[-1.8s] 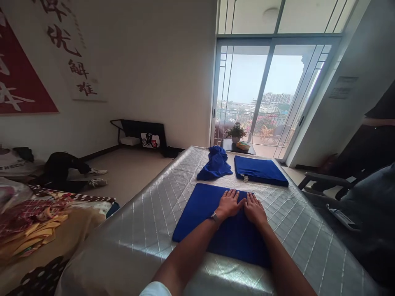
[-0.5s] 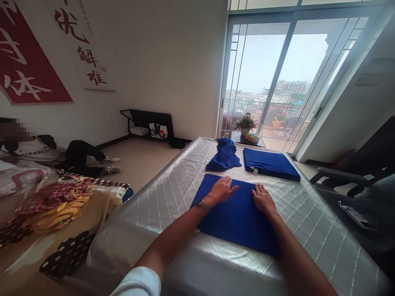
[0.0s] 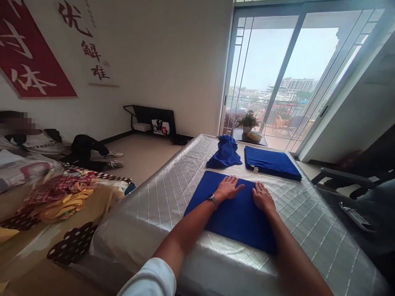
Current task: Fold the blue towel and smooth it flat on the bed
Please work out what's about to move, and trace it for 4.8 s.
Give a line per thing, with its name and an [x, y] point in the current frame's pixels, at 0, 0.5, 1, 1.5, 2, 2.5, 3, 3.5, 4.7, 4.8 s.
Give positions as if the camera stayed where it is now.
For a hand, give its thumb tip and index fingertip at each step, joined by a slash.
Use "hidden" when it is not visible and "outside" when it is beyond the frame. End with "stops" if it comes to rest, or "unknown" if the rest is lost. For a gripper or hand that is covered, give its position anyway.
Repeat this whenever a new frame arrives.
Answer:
left hand: [243, 185]/[239, 179] [219, 179]/[212, 172] [231, 178]/[221, 171] [238, 186]/[232, 179] [220, 180]/[211, 173] [231, 179]/[219, 172] [245, 189]/[239, 181] [219, 179]/[213, 171] [216, 189]/[211, 180] [212, 190]/[206, 180]
right hand: [254, 189]/[256, 183] [254, 189]/[257, 183] [253, 194]/[257, 187] [254, 194]/[257, 187] [253, 192]/[257, 186] [253, 189]/[257, 183] [253, 190]/[257, 184] [254, 189]/[255, 181] [252, 197]/[256, 190] [253, 197]/[257, 189]

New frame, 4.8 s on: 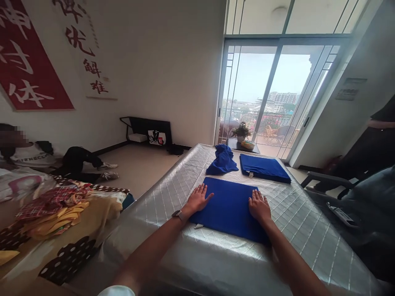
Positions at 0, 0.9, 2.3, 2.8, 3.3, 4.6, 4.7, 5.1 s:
left hand: [213, 194]/[206, 186] [227, 207]/[222, 197] [211, 220]/[207, 203] [213, 215]/[207, 202] [255, 213]/[250, 201] [215, 201]/[209, 190] [219, 196]/[211, 187] [258, 193]/[252, 188]
right hand: [250, 199]/[253, 192] [253, 213]/[257, 204] [252, 225]/[255, 214] [250, 210]/[253, 201] [252, 212]/[252, 202] [248, 193]/[252, 188] [248, 193]/[252, 188] [250, 196]/[251, 188]

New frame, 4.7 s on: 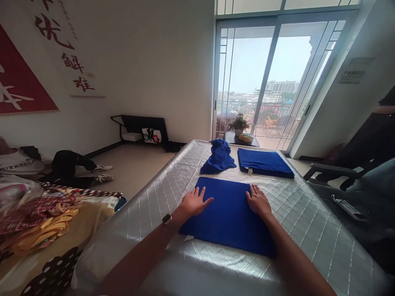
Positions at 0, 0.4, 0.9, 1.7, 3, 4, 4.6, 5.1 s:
left hand: [214, 198]/[205, 187] [257, 192]/[252, 186] [213, 183]/[207, 177] [217, 182]/[208, 176] [210, 191]/[203, 182] [208, 203]/[203, 191] [233, 208]/[226, 195] [229, 221]/[227, 204]
right hand: [247, 192]/[251, 185] [250, 195]/[250, 186] [248, 192]/[251, 185] [247, 200]/[250, 191] [250, 209]/[252, 199] [250, 208]/[252, 198] [252, 228]/[253, 214] [251, 229]/[252, 214]

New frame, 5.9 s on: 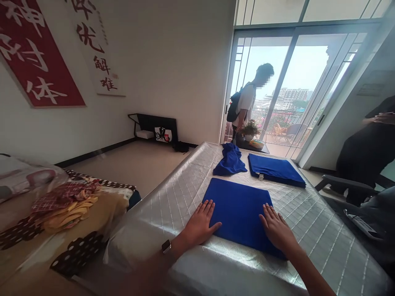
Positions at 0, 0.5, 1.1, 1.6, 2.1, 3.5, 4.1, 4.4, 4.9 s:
left hand: [222, 223]/[216, 204] [255, 223]/[247, 205] [234, 205]/[228, 194] [224, 202]/[217, 190] [232, 195]/[224, 187] [224, 185]/[215, 178] [270, 199]/[264, 191] [254, 193]/[247, 187] [226, 184]/[218, 178]
right hand: [261, 219]/[263, 208] [260, 214]/[262, 205] [260, 213]/[263, 204] [260, 202]/[262, 195] [259, 198]/[262, 192] [259, 196]/[263, 190] [260, 200]/[260, 191] [259, 196]/[262, 190] [259, 196]/[262, 190]

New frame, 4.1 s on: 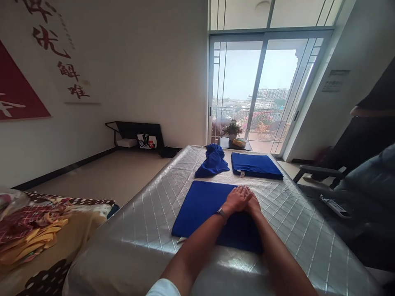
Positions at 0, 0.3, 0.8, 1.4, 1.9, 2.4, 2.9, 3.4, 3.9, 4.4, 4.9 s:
left hand: [249, 194]/[244, 187] [234, 191]/[229, 185] [207, 185]/[200, 180] [204, 185]/[198, 180] [239, 195]/[236, 188] [219, 192]/[214, 185] [205, 190]/[197, 182] [205, 189]/[196, 182] [245, 193]/[240, 187] [203, 186]/[197, 180] [202, 186]/[194, 180]

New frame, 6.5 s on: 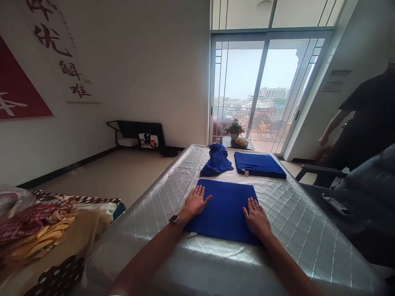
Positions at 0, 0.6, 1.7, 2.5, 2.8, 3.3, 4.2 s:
left hand: [212, 195]/[205, 187] [240, 210]/[235, 199] [262, 223]/[257, 209] [211, 219]/[210, 204] [259, 229]/[256, 213] [205, 218]/[203, 203] [247, 210]/[242, 200]
right hand: [244, 209]/[249, 199] [246, 209]/[249, 200] [253, 226]/[251, 213] [252, 230]/[253, 217] [253, 232]/[251, 219] [252, 232]/[251, 218] [248, 208]/[249, 198]

